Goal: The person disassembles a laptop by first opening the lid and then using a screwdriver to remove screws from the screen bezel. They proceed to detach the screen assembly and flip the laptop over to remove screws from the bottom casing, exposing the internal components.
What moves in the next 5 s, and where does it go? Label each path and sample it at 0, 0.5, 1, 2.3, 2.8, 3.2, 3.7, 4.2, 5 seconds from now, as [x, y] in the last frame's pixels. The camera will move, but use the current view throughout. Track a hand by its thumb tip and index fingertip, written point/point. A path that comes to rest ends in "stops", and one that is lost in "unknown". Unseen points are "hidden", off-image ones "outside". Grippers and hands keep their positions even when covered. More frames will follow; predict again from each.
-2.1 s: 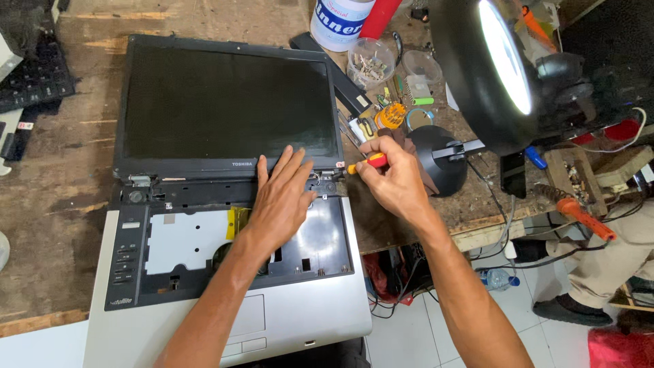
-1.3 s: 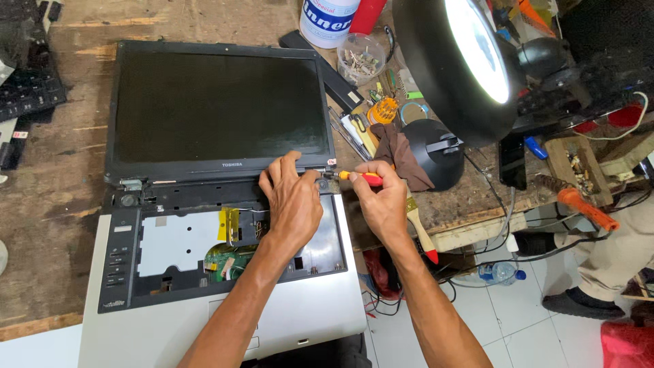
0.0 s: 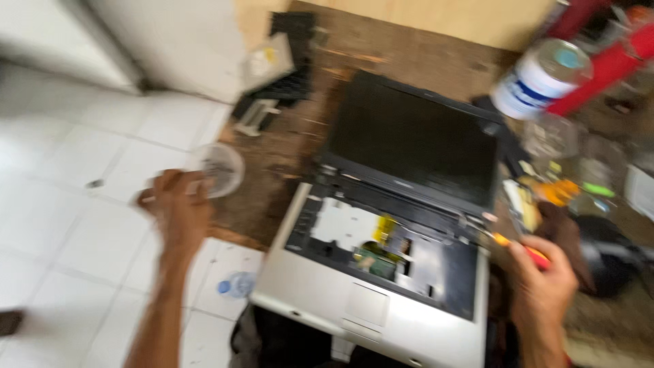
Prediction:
red and yellow screwdriver: [519, 249] [499, 227] [492, 216] [483, 197] [485, 201] [494, 205] [491, 205] [489, 202] [495, 205]
right hand: [513, 243]/[524, 239] [494, 223]/[499, 222] [478, 209]/[489, 217] [473, 197]/[473, 189] [472, 212]/[475, 187] [479, 197]/[484, 190] [479, 203]/[478, 194] [472, 210]/[483, 182] [486, 207]/[490, 188]

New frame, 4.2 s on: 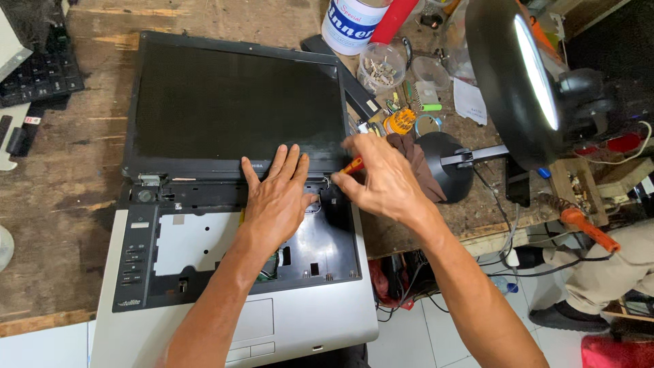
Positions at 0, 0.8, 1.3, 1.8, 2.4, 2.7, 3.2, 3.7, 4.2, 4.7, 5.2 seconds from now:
red and yellow screwdriver: [354, 166] [360, 166] [362, 180] [339, 184] [278, 176] [210, 167] [171, 167] [130, 165] [128, 161] [123, 163] [137, 165]
left hand: [314, 197]/[306, 158] [314, 196]/[306, 158] [317, 199]/[311, 185] outside outside [62, 223]/[57, 204] [115, 193]/[117, 174] [108, 198]/[113, 183] [113, 203]/[112, 186] [102, 202]/[108, 185] [105, 203]/[110, 185]
right hand: [340, 180]/[343, 146] [353, 171]/[351, 150] [353, 176]/[359, 158] [330, 184]/[333, 177] [270, 180]/[278, 167] [204, 174]/[205, 165] [162, 176]/[162, 163] [120, 171]/[105, 163] [116, 165]/[110, 161] [124, 176]/[103, 158] [138, 175]/[126, 156]

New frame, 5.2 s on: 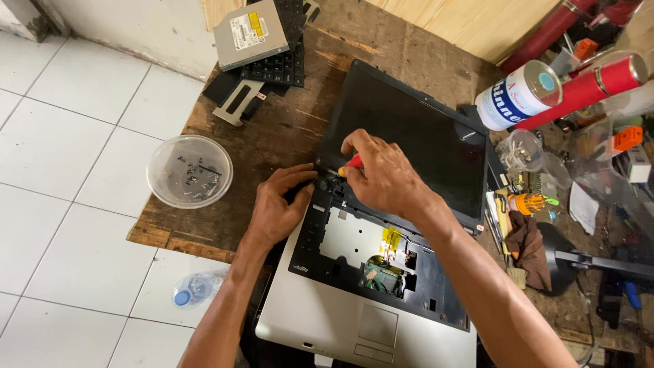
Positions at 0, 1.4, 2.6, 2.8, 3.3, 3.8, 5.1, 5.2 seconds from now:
red and yellow screwdriver: [350, 165] [353, 160] [355, 161] [360, 162] [366, 169] [362, 165] [344, 160] [344, 157]
left hand: [309, 182]/[318, 171] [309, 181]/[316, 170] [310, 182]/[316, 170] [310, 181]/[317, 169] [332, 190]/[328, 182] [200, 178]/[203, 176] [311, 190]/[309, 166] [311, 191]/[311, 169]
right hand: [347, 172]/[347, 155] [343, 163]/[341, 150] [349, 166]/[346, 146] [354, 166]/[350, 141] [359, 174]/[358, 149] [355, 168]/[358, 157] [332, 151]/[348, 165] [331, 157]/[333, 157]

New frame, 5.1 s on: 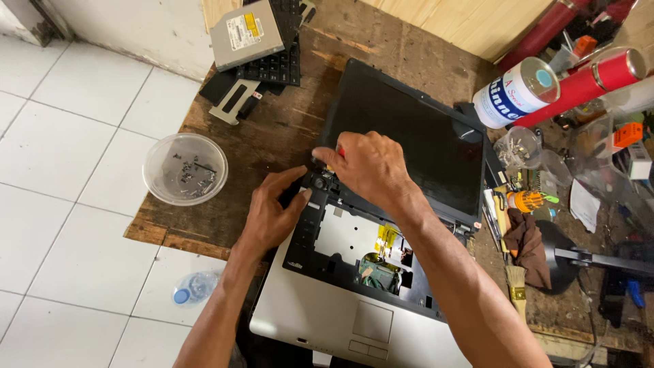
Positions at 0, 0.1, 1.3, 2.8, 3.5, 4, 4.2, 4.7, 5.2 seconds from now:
red and yellow screwdriver: [338, 155] [337, 153] [328, 164] [329, 164] [330, 165] [340, 156] [343, 156] [360, 178] [497, 253]
left hand: [305, 186]/[304, 162] [305, 186]/[306, 165] [302, 188]/[306, 168] [299, 189]/[305, 167] [301, 188]/[305, 168] [302, 186]/[305, 168] [303, 188]/[305, 168] [319, 195]/[321, 185] [166, 180]/[172, 162]
right hand: [326, 147]/[341, 160] [324, 152]/[326, 153] [323, 146]/[336, 160] [327, 146]/[341, 158] [325, 147]/[335, 153] [334, 160]/[333, 144] [337, 161]/[336, 141] [350, 176]/[349, 159] [482, 242]/[487, 234]

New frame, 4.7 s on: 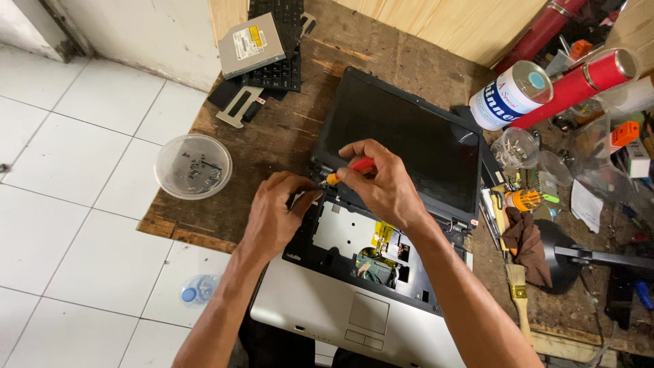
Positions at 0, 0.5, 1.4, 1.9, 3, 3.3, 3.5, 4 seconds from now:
red and yellow screwdriver: [350, 170] [485, 244] [487, 267] hidden hidden hidden hidden [488, 277]
left hand: [317, 191]/[319, 182] [176, 177]/[182, 160] [274, 226]/[267, 206] [308, 226]/[283, 209] [320, 230]/[295, 215] [319, 231]/[296, 216] [313, 221]/[298, 216] [312, 196]/[299, 185]
right hand: [345, 173]/[345, 157] [477, 238]/[482, 231] [479, 276]/[474, 272] [466, 276]/[463, 270] [461, 270]/[463, 266] [462, 270]/[463, 267] [463, 269]/[466, 266] [413, 236]/[411, 221]

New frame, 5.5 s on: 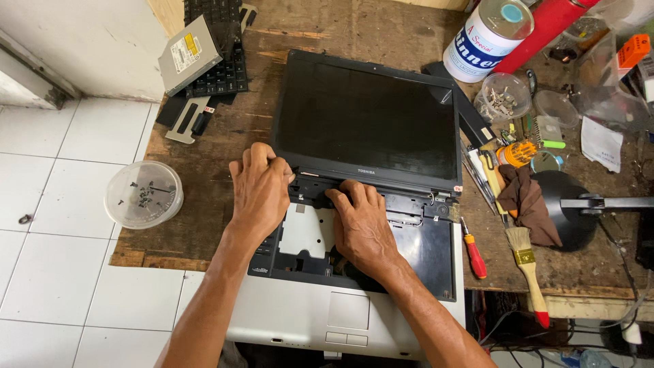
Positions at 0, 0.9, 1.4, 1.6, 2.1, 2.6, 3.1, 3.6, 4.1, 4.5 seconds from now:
left hand: [290, 176]/[282, 181] [286, 179]/[284, 178] [284, 180]/[290, 175] [277, 182]/[288, 175] [280, 181]/[297, 178] [279, 184]/[286, 179] [280, 187]/[287, 179] [285, 183]/[289, 179] [285, 186]/[282, 192] [295, 192]/[286, 192]

